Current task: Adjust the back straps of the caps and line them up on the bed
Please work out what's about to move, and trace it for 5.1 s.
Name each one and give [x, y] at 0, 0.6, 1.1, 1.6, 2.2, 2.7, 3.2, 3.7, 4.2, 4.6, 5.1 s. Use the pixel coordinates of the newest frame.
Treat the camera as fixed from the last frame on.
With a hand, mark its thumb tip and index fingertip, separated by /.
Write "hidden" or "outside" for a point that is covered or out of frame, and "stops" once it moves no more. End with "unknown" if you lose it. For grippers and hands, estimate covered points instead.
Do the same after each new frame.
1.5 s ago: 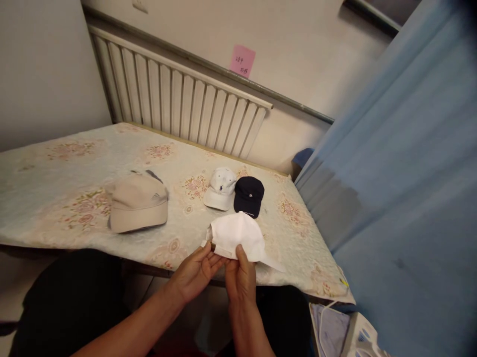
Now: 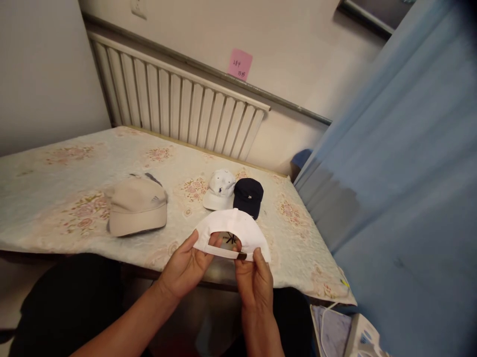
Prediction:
white CK baseball cap: [233, 230] [228, 223] [231, 226] [243, 242] [236, 242] [237, 243] [229, 233] [227, 238] stops
left hand: [198, 232]/[207, 223] [208, 229]/[212, 215] [215, 229]/[219, 215] unknown
right hand: [256, 245]/[258, 232] [257, 238]/[257, 227] [265, 244]/[255, 231] [249, 250]/[243, 250] [257, 248]/[259, 236] [247, 249]/[262, 235] [249, 247]/[258, 230] [244, 250]/[250, 233] stops

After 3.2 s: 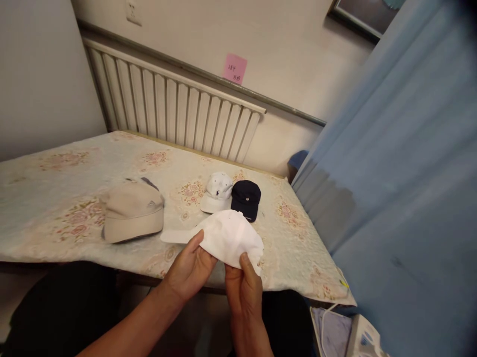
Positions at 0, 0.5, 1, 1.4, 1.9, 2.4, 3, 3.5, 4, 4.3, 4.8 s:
white CK baseball cap: [226, 237] [223, 242] [223, 241] [223, 241] [224, 240] [228, 242] [229, 247] [227, 258] [226, 258] [221, 256] [213, 255]
left hand: [206, 231]/[214, 220] [213, 239]/[218, 228] [210, 239]/[213, 229] [213, 245]/[216, 232] [209, 243]/[211, 228] [217, 252]/[218, 233] [179, 239]/[211, 233] [191, 240]/[218, 243] [202, 245]/[217, 246] [200, 241]/[215, 248] [199, 240]/[213, 247]
right hand: [245, 250]/[254, 233] [241, 253]/[247, 236] [242, 250]/[246, 236] [242, 253]/[246, 238] [241, 251]/[246, 237] [239, 253]/[237, 239] [255, 250]/[250, 240] [255, 251]/[245, 244] [251, 251]/[235, 247] [244, 250]/[235, 244] [235, 246]/[226, 242]

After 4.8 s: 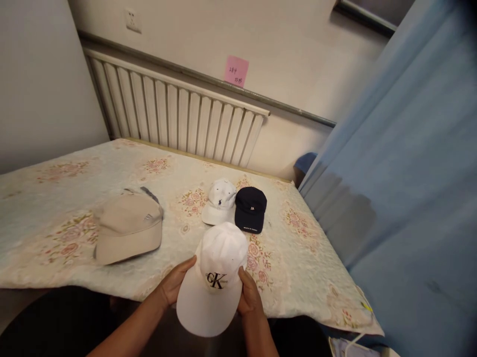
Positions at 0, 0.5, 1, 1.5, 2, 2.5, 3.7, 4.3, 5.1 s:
white CK baseball cap: [215, 277] [216, 277] [214, 276] [214, 278] [214, 279] [214, 279] [214, 281] [214, 284] [213, 286]
left hand: [199, 260]/[216, 266] [199, 258]/[217, 269] [197, 258]/[215, 268] [197, 257]/[216, 266] [197, 258]/[215, 266] [197, 259]/[213, 263] [195, 256]/[202, 252] stops
right hand: [240, 267]/[230, 261] [241, 266]/[229, 261] [237, 271]/[234, 261] [238, 270]/[234, 265] [239, 269]/[233, 265] [239, 268]/[232, 264] [242, 268]/[240, 257] stops

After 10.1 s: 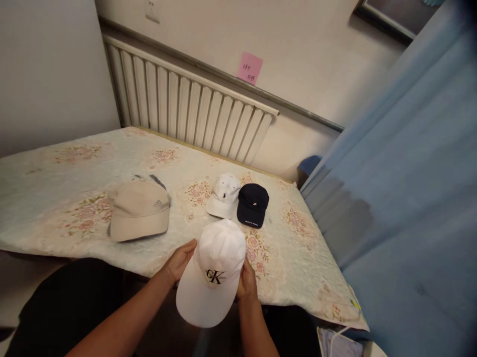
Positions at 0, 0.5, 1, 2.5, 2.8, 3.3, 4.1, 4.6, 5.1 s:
white CK baseball cap: [214, 272] [214, 272] [213, 273] [221, 251] [219, 252] [217, 253] stops

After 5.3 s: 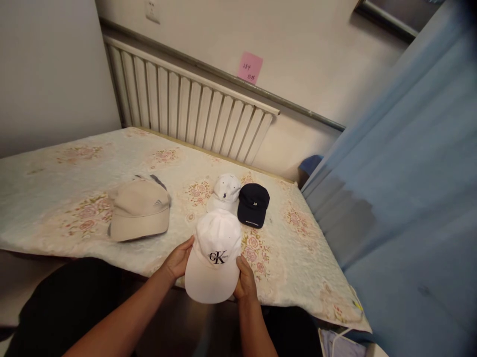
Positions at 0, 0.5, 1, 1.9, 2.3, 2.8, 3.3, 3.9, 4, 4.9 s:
white CK baseball cap: [216, 255] [216, 256] [219, 253] [217, 254] [216, 239] [208, 233] [205, 229] [222, 256] [218, 260] [213, 270]
left hand: [198, 238]/[211, 239] [199, 241]/[211, 242] [202, 249]/[210, 239] [201, 247]/[206, 241] [204, 237]/[207, 229] [202, 232]/[200, 229] [220, 246]/[220, 234] [175, 234]/[175, 228] [173, 230]/[172, 227] [206, 241]/[204, 236]
right hand: [237, 257]/[233, 250] [238, 257]/[235, 252] [240, 256]/[236, 250] [239, 257]/[236, 249] [239, 257]/[236, 247] [214, 279]/[220, 255] unknown

